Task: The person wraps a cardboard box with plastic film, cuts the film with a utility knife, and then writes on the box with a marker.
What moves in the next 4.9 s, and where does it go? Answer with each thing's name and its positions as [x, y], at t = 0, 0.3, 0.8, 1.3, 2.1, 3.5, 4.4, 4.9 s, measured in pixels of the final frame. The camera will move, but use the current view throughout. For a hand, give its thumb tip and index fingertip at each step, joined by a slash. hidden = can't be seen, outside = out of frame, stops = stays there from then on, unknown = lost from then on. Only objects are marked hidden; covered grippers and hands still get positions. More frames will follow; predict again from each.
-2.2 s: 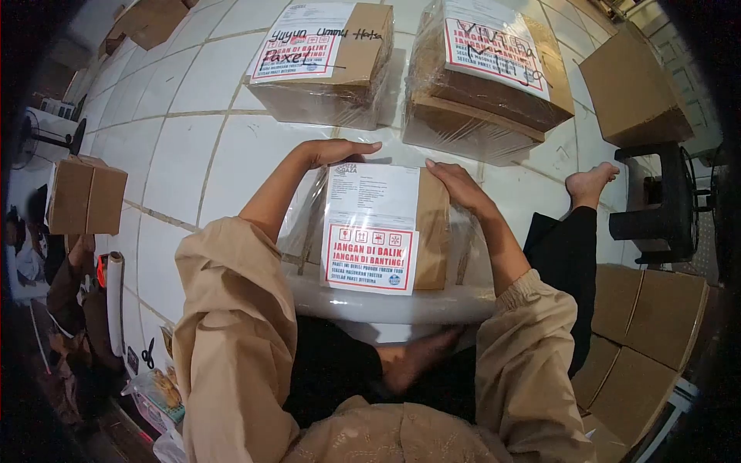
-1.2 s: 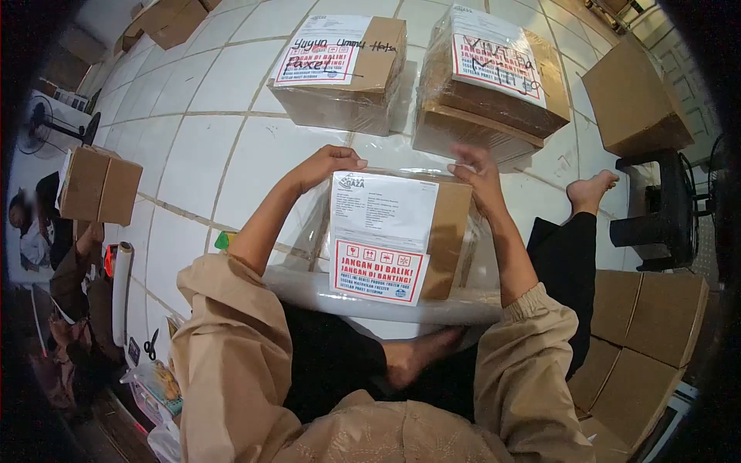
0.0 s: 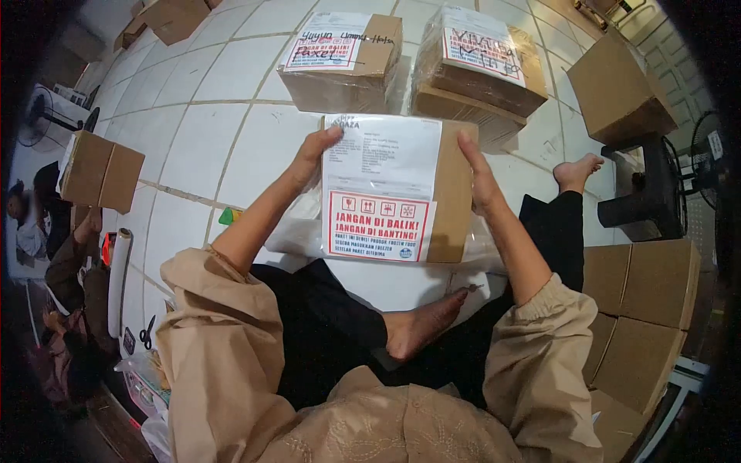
cardboard box with white and red labels: [397, 191] [391, 253] [384, 354] [383, 359] [388, 345] [387, 234] [396, 230] [406, 217]
roll of plastic film: [382, 250] [382, 250] [382, 250] [382, 250] [385, 244] [375, 153] stops
left hand: [338, 128]/[359, 138] [325, 163]/[351, 171] [344, 300]/[359, 302] [337, 322]/[353, 309] [355, 261]/[362, 221] [364, 179]/[366, 185] [274, 321]/[265, 313] [256, 335]/[257, 331]
right hand: [460, 138]/[440, 138] [485, 169]/[444, 181] [470, 319]/[439, 311] [378, 332]/[387, 296] [391, 337]/[385, 294] [429, 169]/[415, 183] [452, 170]/[447, 168] [456, 166]/[441, 166]

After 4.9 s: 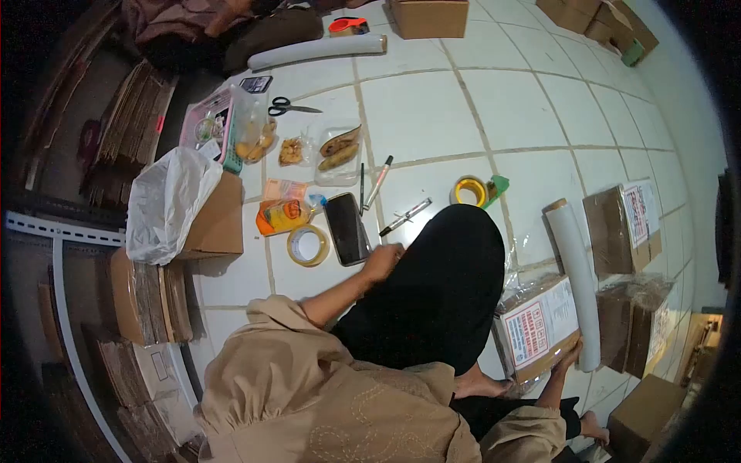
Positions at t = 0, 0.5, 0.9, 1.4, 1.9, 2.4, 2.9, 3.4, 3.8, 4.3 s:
roll of plastic film: [580, 281] [580, 281] [580, 281] [588, 300] [587, 306] stops
yellow utility knife: hidden [402, 239] [445, 201] [563, 282] [607, 191] [614, 170] [614, 236] [612, 258] [619, 291] [572, 335]
two stacked boxes wrapped together: [634, 326] [634, 326] [634, 326] [634, 326] [640, 325] [639, 325] [649, 332] [651, 329] [646, 337] [646, 337]
left hand: [396, 254]/[399, 253] [403, 244]/[399, 231] [447, 201]/[451, 194] [571, 278]/[556, 285] [614, 183]/[614, 189] [619, 164]/[620, 170] [619, 227]/[619, 238] [615, 248]/[621, 253] [626, 290]/[617, 293] [576, 340]/[567, 335]
right hand: [579, 340]/[573, 328] [582, 340]/[575, 329] [581, 341]/[580, 336] [598, 356]/[603, 366] [611, 351]/[619, 350] [615, 356]/[622, 352] [608, 325]/[637, 325] [617, 301]/[650, 295] [625, 311]/[635, 307] [583, 345]/[580, 345]

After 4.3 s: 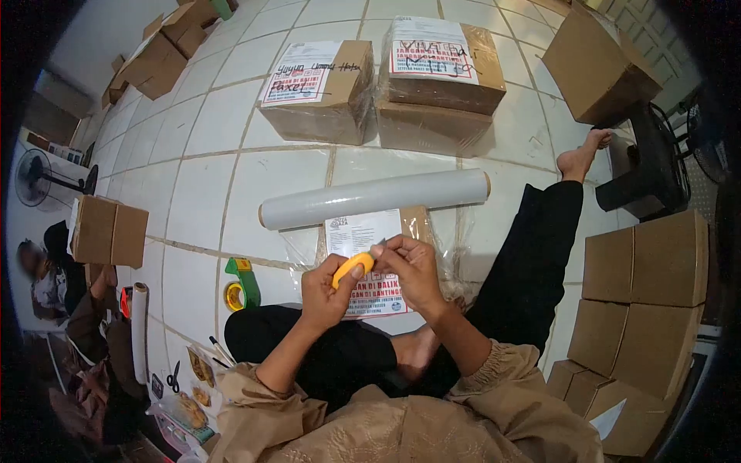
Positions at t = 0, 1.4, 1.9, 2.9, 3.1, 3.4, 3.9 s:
roll of plastic film: [374, 196] [377, 176] [380, 177] [376, 176] [385, 174] stops
yellow utility knife: [353, 269] [386, 177] [461, 183] [429, 186] [425, 185] [428, 183] [432, 182]
left hand: [357, 268]/[356, 271] [378, 185]/[379, 175] [446, 193]/[450, 181] [414, 200]/[419, 188] [417, 194]/[422, 184] [419, 193]/[422, 184] [422, 191]/[427, 181]
right hand: [378, 250]/[378, 252] [439, 182]/[430, 159] [474, 182]/[438, 153] [459, 191]/[448, 161] [428, 239]/[434, 210] [413, 249]/[431, 211] [466, 198]/[471, 184]

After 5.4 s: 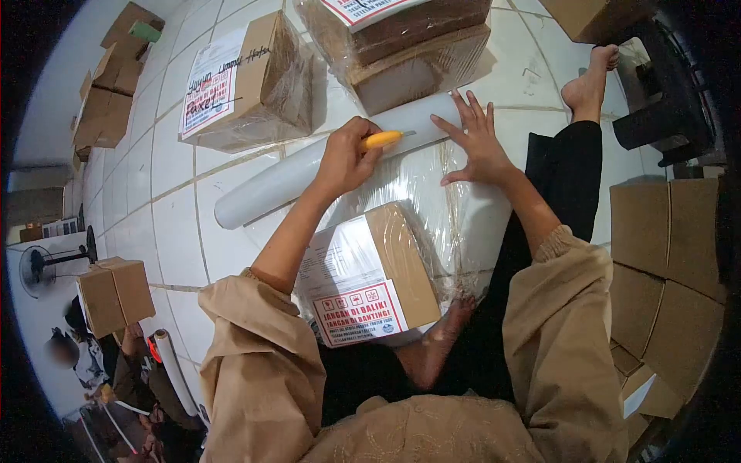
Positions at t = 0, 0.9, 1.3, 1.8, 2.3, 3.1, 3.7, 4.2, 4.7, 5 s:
roll of plastic film: [336, 156] [332, 155] [324, 162] [328, 160] [310, 147] [100, 211] [187, 251] [198, 254] stops
yellow utility knife: [381, 140] [272, 216] [209, 264] [226, 270] stops
left hand: [383, 148]/[377, 138] [268, 225]/[269, 215] [211, 266]/[204, 263] [294, 207]/[275, 156] [271, 182]/[270, 136] [112, 292]/[73, 278] [196, 288]/[179, 285] [206, 259]/[184, 248] [279, 224]/[274, 219] [270, 232]/[268, 232]
right hand: [452, 183]/[432, 118] [449, 188]/[431, 117] [443, 189]/[428, 117] [390, 226]/[374, 194] [354, 281]/[335, 236] [354, 275]/[338, 230] [428, 195]/[430, 194] [481, 186]/[483, 193] [405, 190]/[404, 184] [398, 182]/[400, 179]

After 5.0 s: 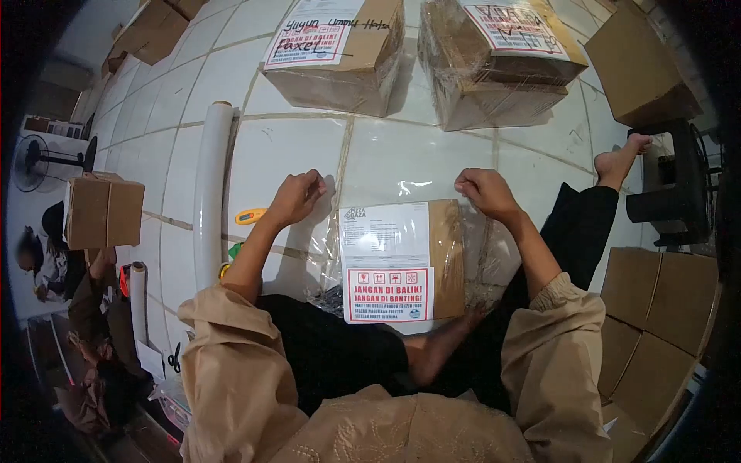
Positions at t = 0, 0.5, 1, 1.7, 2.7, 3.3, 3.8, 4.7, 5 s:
cardboard box with white and red labels: [401, 262] [401, 262] [400, 264] [400, 230] [407, 215] stops
left hand: [321, 192]/[318, 191] [305, 226]/[305, 215] [382, 220]/[372, 210] [344, 214]/[337, 233] [358, 309]/[357, 291] [419, 299]/[419, 288] [425, 297]/[431, 300] [360, 317]/[367, 322] [356, 317]/[362, 321]
right hand: [462, 186]/[462, 184] [479, 201]/[480, 188] [417, 223]/[429, 210] [455, 260]/[478, 215] [449, 308]/[461, 299] [450, 315]/[458, 302] [446, 323]/[452, 322] [458, 321]/[464, 317] [437, 354]/[439, 348]

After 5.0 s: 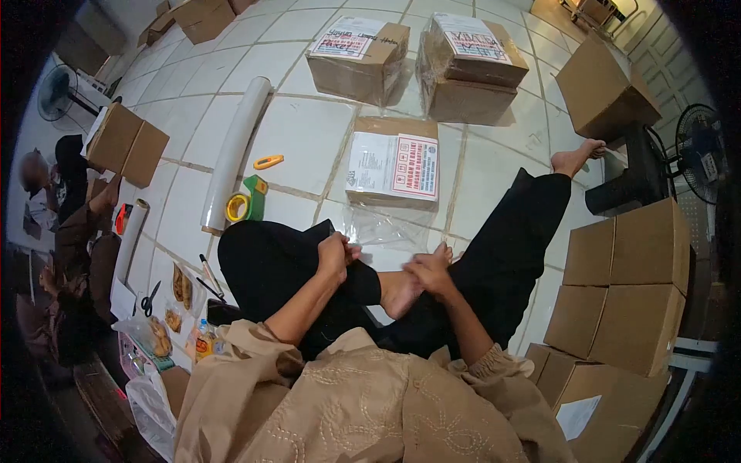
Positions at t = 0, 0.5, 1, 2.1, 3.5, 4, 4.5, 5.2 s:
left hand: [342, 235]/[347, 241] [342, 232]/[346, 235] [345, 233]/[344, 226] [377, 243]/[347, 218] [339, 237]/[342, 237] [373, 213]/[375, 209] [352, 249]/[349, 250] [365, 220]/[358, 223]
right hand: [409, 268]/[412, 268] [404, 242]/[403, 239] [410, 257]/[413, 254] [404, 271]/[407, 265] [420, 253]/[419, 250] [391, 233]/[392, 223] [404, 244]/[407, 235] [372, 220]/[362, 204]

